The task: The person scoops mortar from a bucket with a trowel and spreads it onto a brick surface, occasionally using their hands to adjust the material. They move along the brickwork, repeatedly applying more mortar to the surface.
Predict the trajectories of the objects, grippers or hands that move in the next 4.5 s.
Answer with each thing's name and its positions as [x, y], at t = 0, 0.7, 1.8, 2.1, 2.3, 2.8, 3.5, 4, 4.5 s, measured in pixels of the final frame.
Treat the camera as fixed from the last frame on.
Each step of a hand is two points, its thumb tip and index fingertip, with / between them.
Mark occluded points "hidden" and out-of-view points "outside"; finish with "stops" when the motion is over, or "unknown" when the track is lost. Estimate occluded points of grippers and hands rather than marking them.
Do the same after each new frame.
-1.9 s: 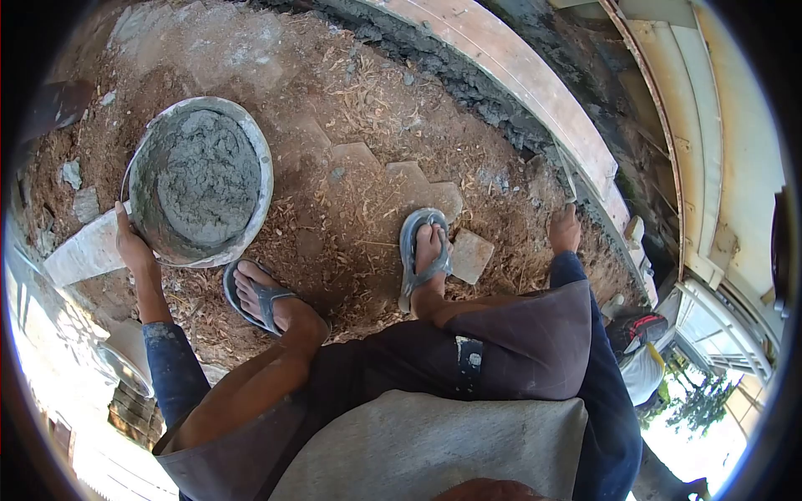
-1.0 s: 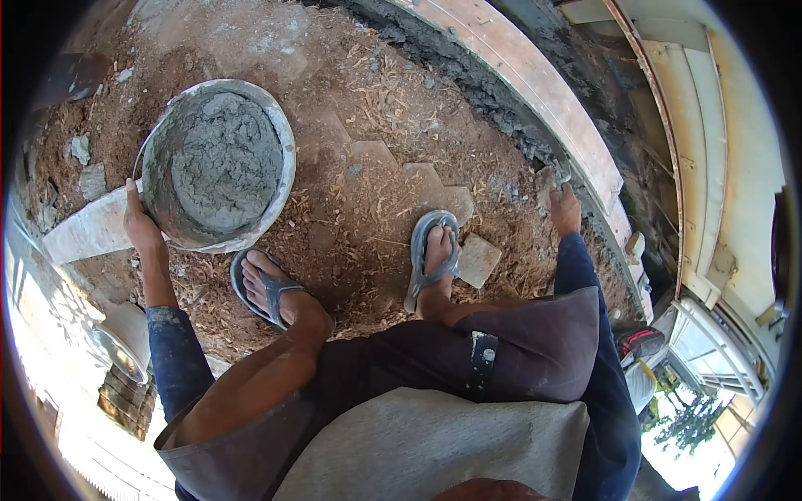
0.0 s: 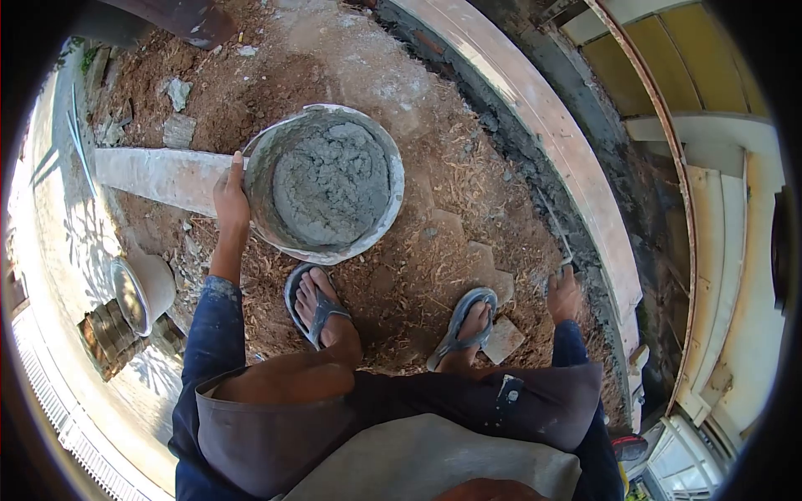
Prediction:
white mortar bucket: [323, 184] [335, 185] [346, 192] [342, 193] [345, 193] [315, 195] [290, 196] stops
wooden-handled steel trowel: [558, 234] [386, 150] [391, 212] [407, 182] [450, 184] [402, 204] [431, 64] [452, 75] [457, 84]
left hand: [236, 156]/[250, 173] [251, 151]/[258, 182] [294, 152]/[302, 174] [281, 150]/[291, 174] [299, 153]/[303, 175] [233, 188]/[250, 204] [215, 221]/[230, 229] stops
right hand: [555, 276]/[566, 266] [455, 210]/[458, 185] [438, 273]/[439, 260] [479, 233]/[477, 215] [509, 216]/[511, 200] [460, 237]/[461, 217] [457, 80]/[462, 89] [468, 97]/[479, 100] [473, 111]/[483, 114]

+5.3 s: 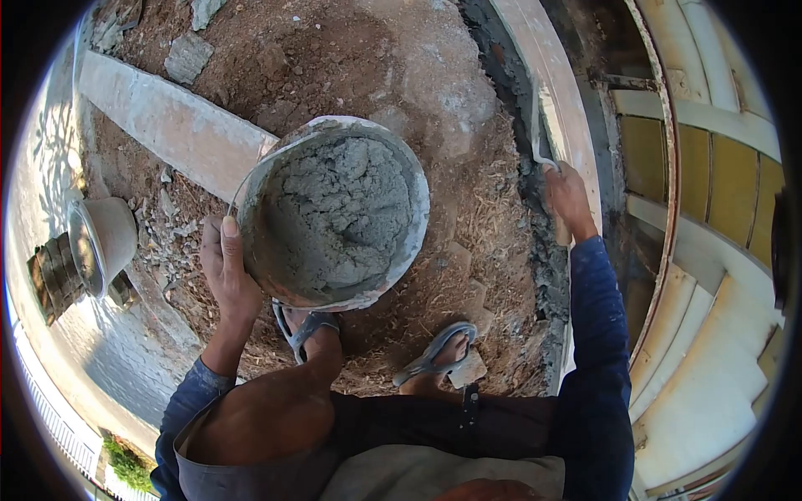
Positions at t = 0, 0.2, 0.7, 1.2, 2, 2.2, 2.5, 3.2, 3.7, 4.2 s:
white mortar bucket: [333, 213] [336, 214] [376, 247] [366, 238] [332, 205] [334, 205] [333, 206] [334, 206] [340, 216] [392, 242]
wooden-handled steel trowel: [538, 132] [519, 135] [489, 196] [398, 249] [504, 70] [504, 73] [508, 89] [483, 48] [434, 195] [473, 213]
left hand: [223, 218]/[239, 237] [224, 219]/[243, 218] [345, 220]/[322, 232] [275, 212]/[276, 228] [224, 215]/[241, 229] [224, 213]/[240, 231] [225, 210]/[240, 232] [225, 208]/[239, 230] [235, 203]/[250, 219] [320, 206]/[311, 227]
right hand: [541, 173]/[542, 184] [541, 197]/[551, 207] [551, 247]/[548, 234] [467, 290]/[464, 263] [517, 95]/[517, 104] [515, 104]/[518, 110] [516, 123]/[522, 127] [502, 79]/[503, 89] [515, 242]/[521, 214] [508, 279]/[506, 259]

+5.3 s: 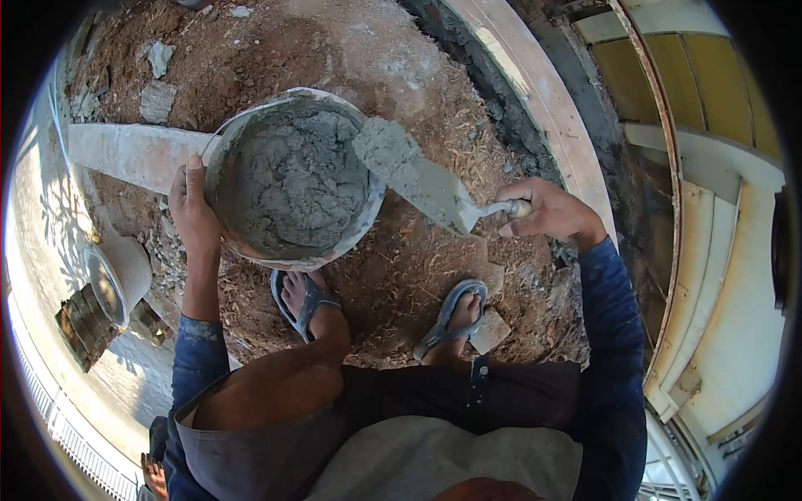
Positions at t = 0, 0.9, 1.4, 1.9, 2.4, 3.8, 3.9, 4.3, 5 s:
white mortar bucket: [294, 179] [296, 179] [297, 179] [342, 190] [342, 185] [296, 177] stops
wooden-handled steel trowel: [435, 195] [520, 141] [500, 134] [431, 154] [380, 241] [516, 151] [511, 134] [506, 120] [534, 151]
left hand: [191, 160]/[209, 165] [190, 158]/[212, 166] [191, 157]/[211, 164] [286, 158]/[278, 185] [269, 148]/[264, 177] [191, 148]/[207, 158] [193, 151]/[209, 162] stops
right hand: [510, 230]/[495, 208] [529, 186]/[538, 176] [523, 180]/[522, 185] [505, 202]/[498, 176] [448, 268]/[437, 246] [530, 195]/[530, 200] [530, 188]/[529, 187] [516, 176]/[526, 161] [535, 191]/[547, 176]

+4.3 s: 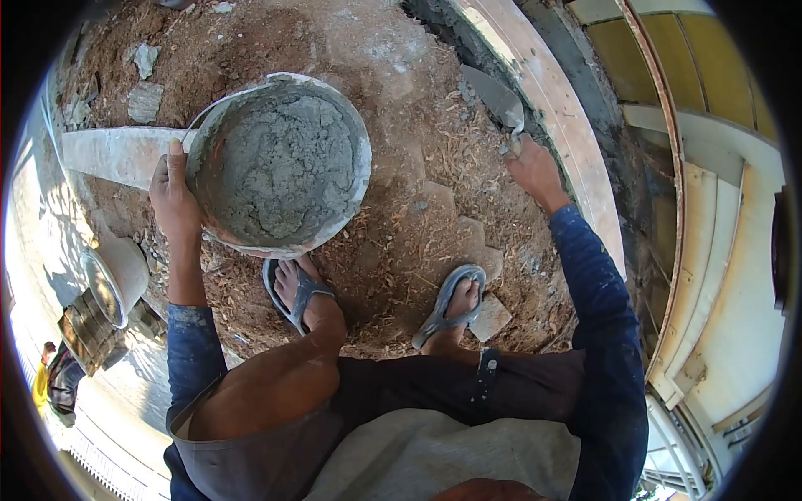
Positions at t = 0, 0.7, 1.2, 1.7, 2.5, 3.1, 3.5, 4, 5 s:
white mortar bucket: [279, 164] [278, 164] [279, 164] [281, 164] [326, 164] [270, 161] [277, 162] stops
wooden-handled steel trowel: [499, 100] [529, 131] [545, 139] [550, 160] [365, 162] [303, 178] stops
small square stone block: [490, 317] [490, 317] [490, 317] [490, 317] [490, 317] [488, 319] [490, 317] [490, 316] [515, 34]
left hand: [173, 144]/[192, 156] [173, 142]/[191, 161] [173, 144]/[193, 154] [174, 142]/[192, 153] [231, 124]/[232, 162] [179, 124]/[185, 135] [177, 126]/[190, 140] [180, 124]/[190, 156] [178, 124]/[187, 156]
right hand: [510, 157]/[520, 141] [531, 171]/[543, 156] [547, 180]/[559, 166] [552, 197]/[564, 181] [452, 249]/[453, 209] [481, 328]/[500, 294] [486, 333]/[504, 292] [482, 337]/[493, 290] [504, 48]/[532, 18]

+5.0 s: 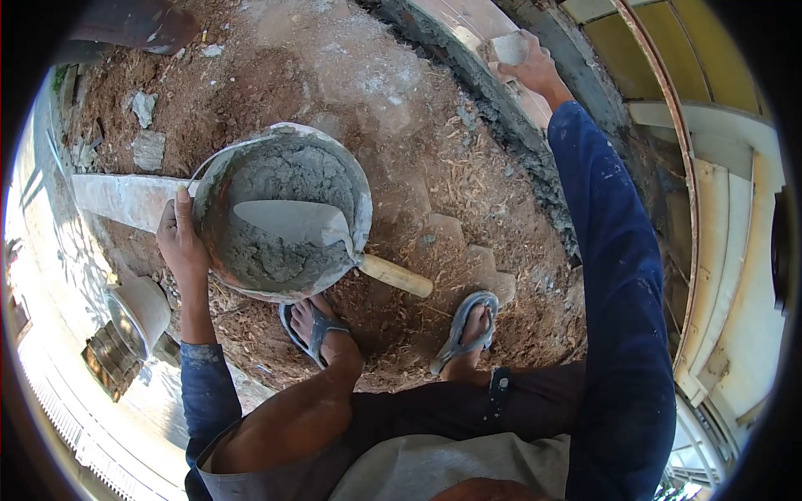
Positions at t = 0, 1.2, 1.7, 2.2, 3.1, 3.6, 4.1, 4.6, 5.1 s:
white mortar bucket: [282, 213] [309, 223] [329, 222] [325, 229] [332, 228] [323, 223] stops
wooden-handled steel trowel: [308, 224] [347, 170] [346, 207] [367, 253] [420, 198] [517, 196] [553, 188] [576, 222] [566, 230]
small square stone block: [508, 50] [522, 72] stops
left hand: [179, 190]/[192, 216] [209, 195]/[222, 225] [243, 186]/[247, 212] [241, 186]/[242, 211] [250, 184]/[248, 211] [232, 184]/[236, 212] [227, 187]/[231, 216] [218, 189]/[224, 225] [230, 192]/[234, 225]
right hand: [497, 66]/[523, 30] [415, 242]/[409, 219] [419, 253]/[410, 232] [430, 281]/[418, 264] [485, 262]/[482, 235] [527, 262]/[537, 243] [552, 227]/[560, 218] [565, 263]/[578, 253] [568, 284]/[571, 271]

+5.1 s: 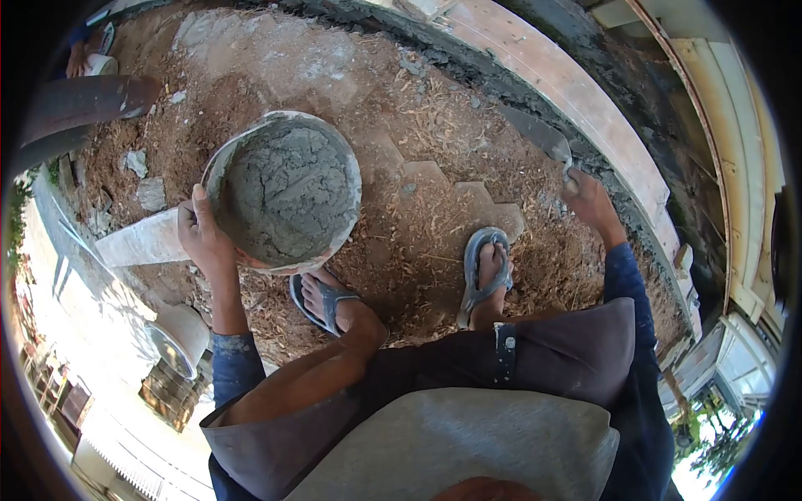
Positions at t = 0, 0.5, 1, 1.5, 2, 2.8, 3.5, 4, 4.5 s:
white mortar bucket: [282, 193] [285, 196] [279, 197] [292, 192] [285, 193] [284, 192] [301, 192] [316, 182] [320, 186]
wooden-handled steel trowel: [544, 137] [359, 137] [361, 202] [446, 185] [558, 141] [568, 149] [337, 203] [401, 219] [593, 170]
left hand: [196, 186]/[210, 214] [211, 188]/[221, 206] [209, 186]/[221, 202] [205, 190]/[218, 212] [190, 193]/[208, 206] [188, 195]/[209, 205] [243, 186]/[250, 206] [245, 177]/[253, 194] [246, 183]/[252, 200]
right hand: [566, 193]/[566, 179] [459, 140]/[439, 121] [421, 177]/[407, 172] [494, 205]/[487, 183] [564, 173]/[573, 166] [579, 184]/[585, 168] [409, 165]/[394, 157] [460, 224]/[447, 204] [597, 203]/[602, 198]

